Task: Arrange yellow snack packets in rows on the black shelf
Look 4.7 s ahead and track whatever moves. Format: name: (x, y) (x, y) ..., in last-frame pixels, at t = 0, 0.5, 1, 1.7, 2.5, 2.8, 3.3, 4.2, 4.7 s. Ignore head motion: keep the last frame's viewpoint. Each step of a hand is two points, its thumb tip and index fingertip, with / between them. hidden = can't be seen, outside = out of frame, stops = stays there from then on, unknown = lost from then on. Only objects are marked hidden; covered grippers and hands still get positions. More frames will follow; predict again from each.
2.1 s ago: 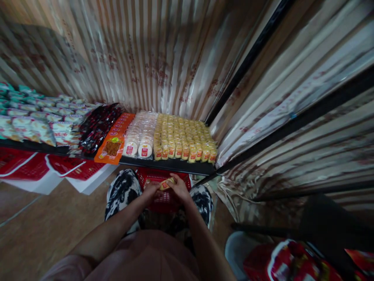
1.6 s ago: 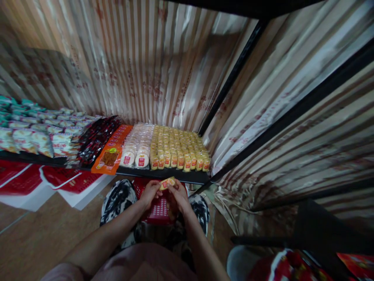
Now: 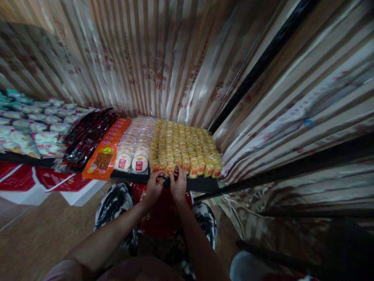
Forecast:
left hand: (162, 180)/(164, 172) (160, 179)/(164, 175) (155, 170)/(150, 164) (156, 171)/(150, 161) (154, 179)/(152, 168) (162, 180)/(162, 168) (160, 182)/(164, 169) stops

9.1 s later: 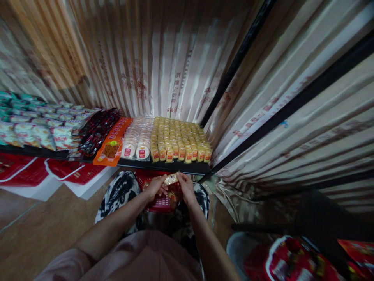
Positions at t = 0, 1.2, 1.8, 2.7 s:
yellow snack packet: (171, 180) (176, 168) (178, 160) (176, 157)
left hand: (167, 174)/(168, 181) (175, 168)/(173, 160) (171, 167)/(173, 156) (167, 167)/(170, 157)
right hand: (177, 173)/(176, 175) (178, 171)/(180, 165) (180, 161)/(182, 158) (179, 158)/(178, 158)

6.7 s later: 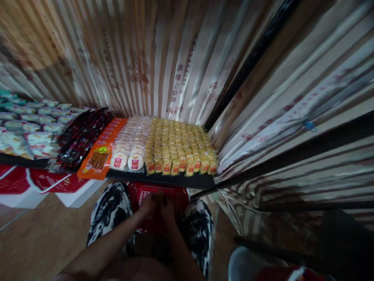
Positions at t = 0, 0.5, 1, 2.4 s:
yellow snack packet: hidden (175, 185) (182, 172) (182, 165)
right hand: (161, 199)/(160, 196) (177, 193)/(181, 184) (185, 183)/(186, 176) (182, 179)/(183, 170)

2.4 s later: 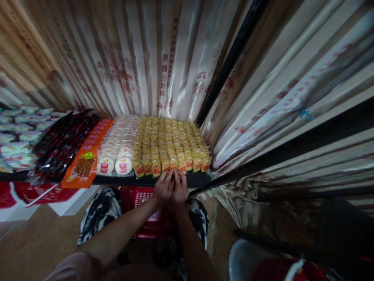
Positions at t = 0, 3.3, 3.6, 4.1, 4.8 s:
yellow snack packet: hidden (160, 200) (171, 196) (189, 179) (189, 184)
left hand: (172, 180)/(174, 170) (160, 206)/(160, 206) (170, 202)/(170, 198) (184, 186)/(185, 180) (185, 183)/(189, 177)
right hand: (173, 179)/(174, 169) (163, 200)/(163, 193) (173, 199)/(176, 189) (189, 186)/(190, 179) (191, 190)/(197, 178)

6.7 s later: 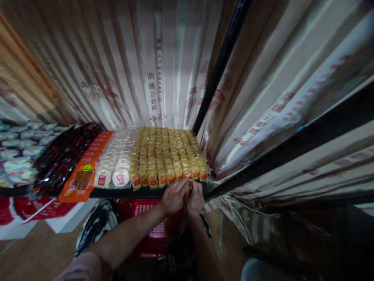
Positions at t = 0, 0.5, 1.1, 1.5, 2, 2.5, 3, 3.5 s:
left hand: (185, 194)/(190, 185) (147, 201)/(156, 193) (154, 191)/(160, 181) (152, 192)/(159, 182) (157, 199)/(165, 190) (160, 195)/(165, 184) stops
right hand: (188, 184)/(189, 181) (180, 184)/(178, 178) (144, 156)/(148, 150) (156, 157)/(156, 152) (171, 172)/(168, 164) (160, 161)/(155, 158) (161, 153)/(157, 148) (160, 151)/(159, 147)

